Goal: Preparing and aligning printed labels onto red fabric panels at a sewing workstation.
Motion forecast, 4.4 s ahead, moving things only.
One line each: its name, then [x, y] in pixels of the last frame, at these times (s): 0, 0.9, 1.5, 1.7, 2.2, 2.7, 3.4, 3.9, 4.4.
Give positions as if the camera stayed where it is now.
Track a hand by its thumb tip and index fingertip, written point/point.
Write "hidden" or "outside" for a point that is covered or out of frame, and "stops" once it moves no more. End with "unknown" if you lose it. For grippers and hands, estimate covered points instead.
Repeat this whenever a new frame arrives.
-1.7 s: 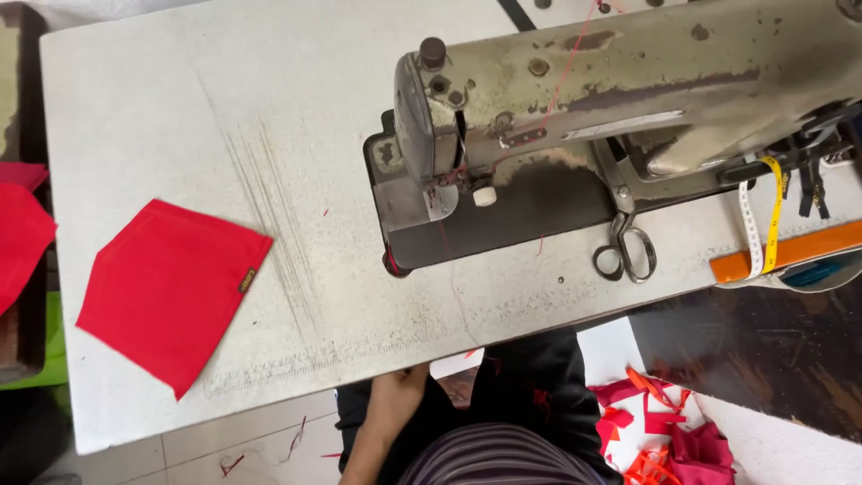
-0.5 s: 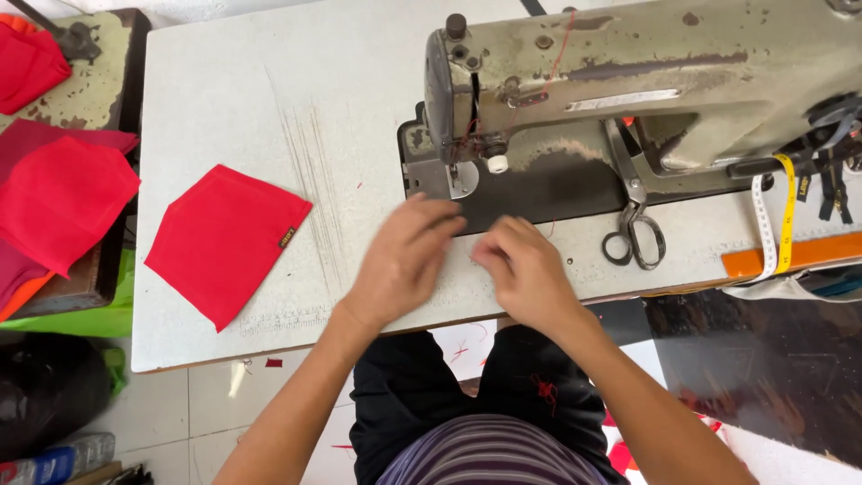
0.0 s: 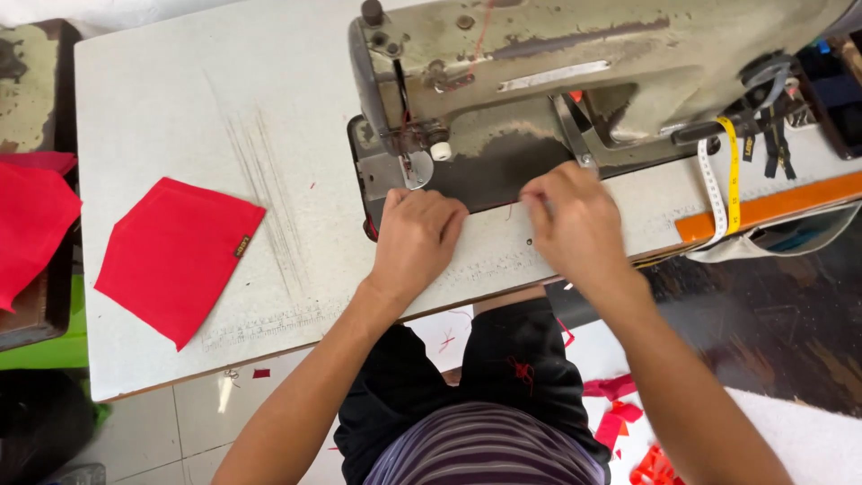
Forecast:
metal tailor scissors: [587, 164] [475, 315] [457, 290] [509, 249] [524, 143] [506, 150] stops
left hand: [462, 212]/[462, 214] [449, 223]/[447, 230] [446, 225]/[447, 229] [408, 208]/[409, 215] [401, 170]/[400, 169] [397, 167]/[400, 168] [393, 164]/[395, 166] stops
right hand: [533, 201]/[535, 199] [501, 347]/[477, 374] [457, 319]/[452, 347] [514, 293]/[506, 299] [519, 177]/[523, 158] [450, 161]/[437, 164] [438, 163]/[427, 166] [428, 162]/[421, 162] [426, 162]/[419, 160]

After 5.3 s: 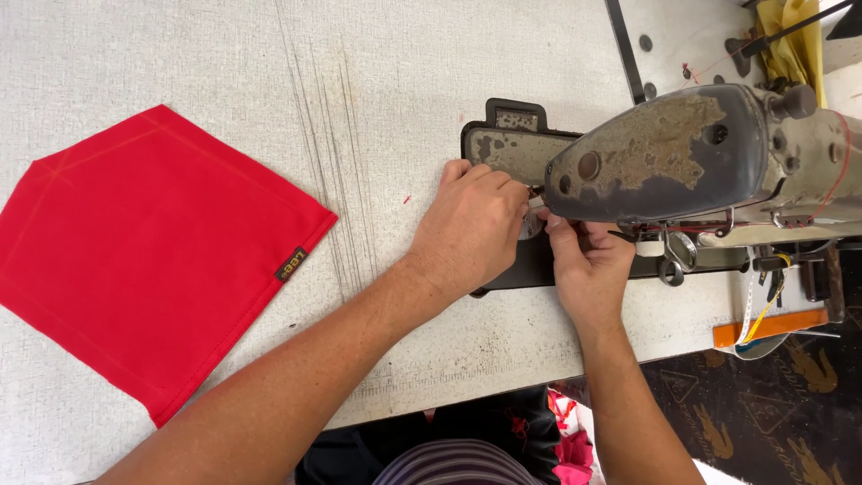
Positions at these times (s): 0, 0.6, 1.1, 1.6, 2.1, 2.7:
right hand: [553, 216]/[545, 212] [547, 212]/[539, 208] [549, 213]/[542, 208] [547, 212]/[540, 208] [547, 212]/[539, 211] [532, 213]/[534, 207]

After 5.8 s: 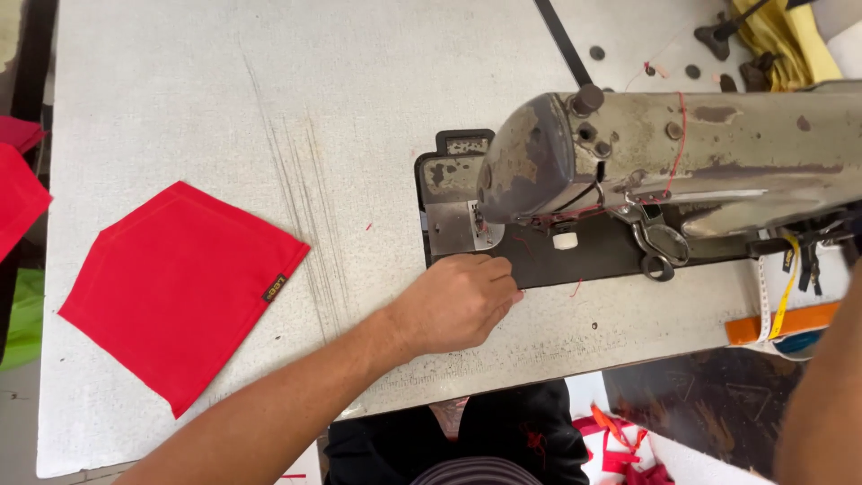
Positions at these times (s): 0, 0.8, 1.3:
left hand: [514, 290]/[504, 297] [487, 267]/[482, 266] [367, 259]/[358, 256]
right hand: outside/[830, 238] [501, 257]/[497, 261] unknown

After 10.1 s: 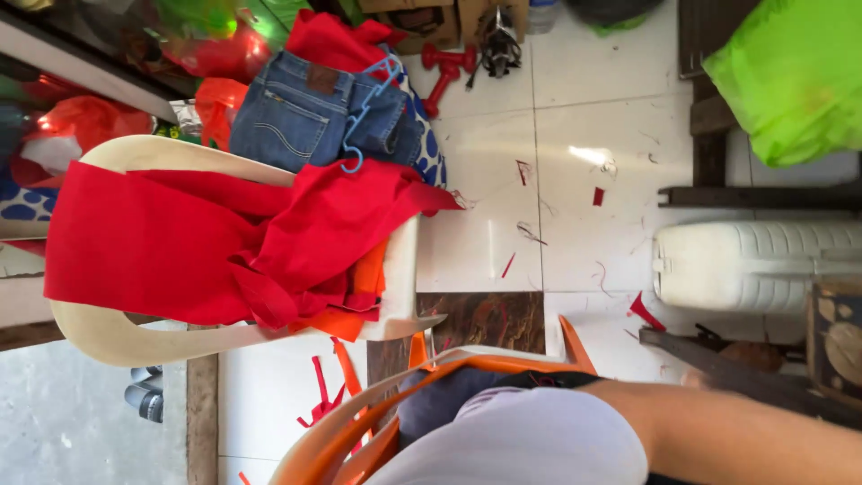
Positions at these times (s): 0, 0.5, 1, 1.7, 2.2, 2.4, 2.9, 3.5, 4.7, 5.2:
translucent Puregold plastic bag: hidden hidden [603, 217] [580, 177] [729, 123] stops
stack of cardboard pattern templates: hidden hidden [622, 204] [389, 141] [497, 172] [602, 221] [607, 230] [607, 237] [607, 236] [620, 231]

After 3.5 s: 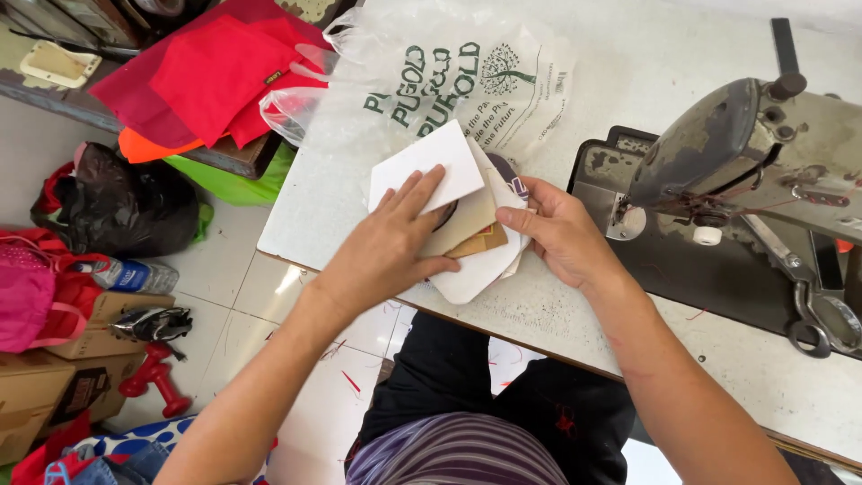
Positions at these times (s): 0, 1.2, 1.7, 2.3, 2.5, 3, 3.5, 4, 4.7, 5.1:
stack of cardboard pattern templates: [455, 209] [454, 208] [459, 201] [448, 208] [440, 211] [428, 210] [433, 206] [440, 184] [446, 195] [440, 192]
pair of small white pocket templates: hidden hidden hidden hidden hidden hidden [439, 245] [464, 228] [366, 256] [366, 259]
left hand: [454, 270]/[446, 212] [429, 217]/[443, 186] [454, 247]/[463, 183] [435, 243]/[449, 199] [447, 277]/[450, 216] [432, 256]/[434, 237] [423, 235]/[423, 208] [476, 246]/[434, 203] [350, 262]/[347, 252] [342, 267]/[343, 259]
right hand: [497, 215]/[499, 184] [510, 213]/[507, 178] [532, 189]/[512, 188] [527, 198]/[534, 166] [505, 272]/[484, 234] [487, 241]/[484, 228] [473, 180]/[450, 168] [467, 163]/[458, 156] [487, 175]/[479, 165] [485, 169]/[480, 161]

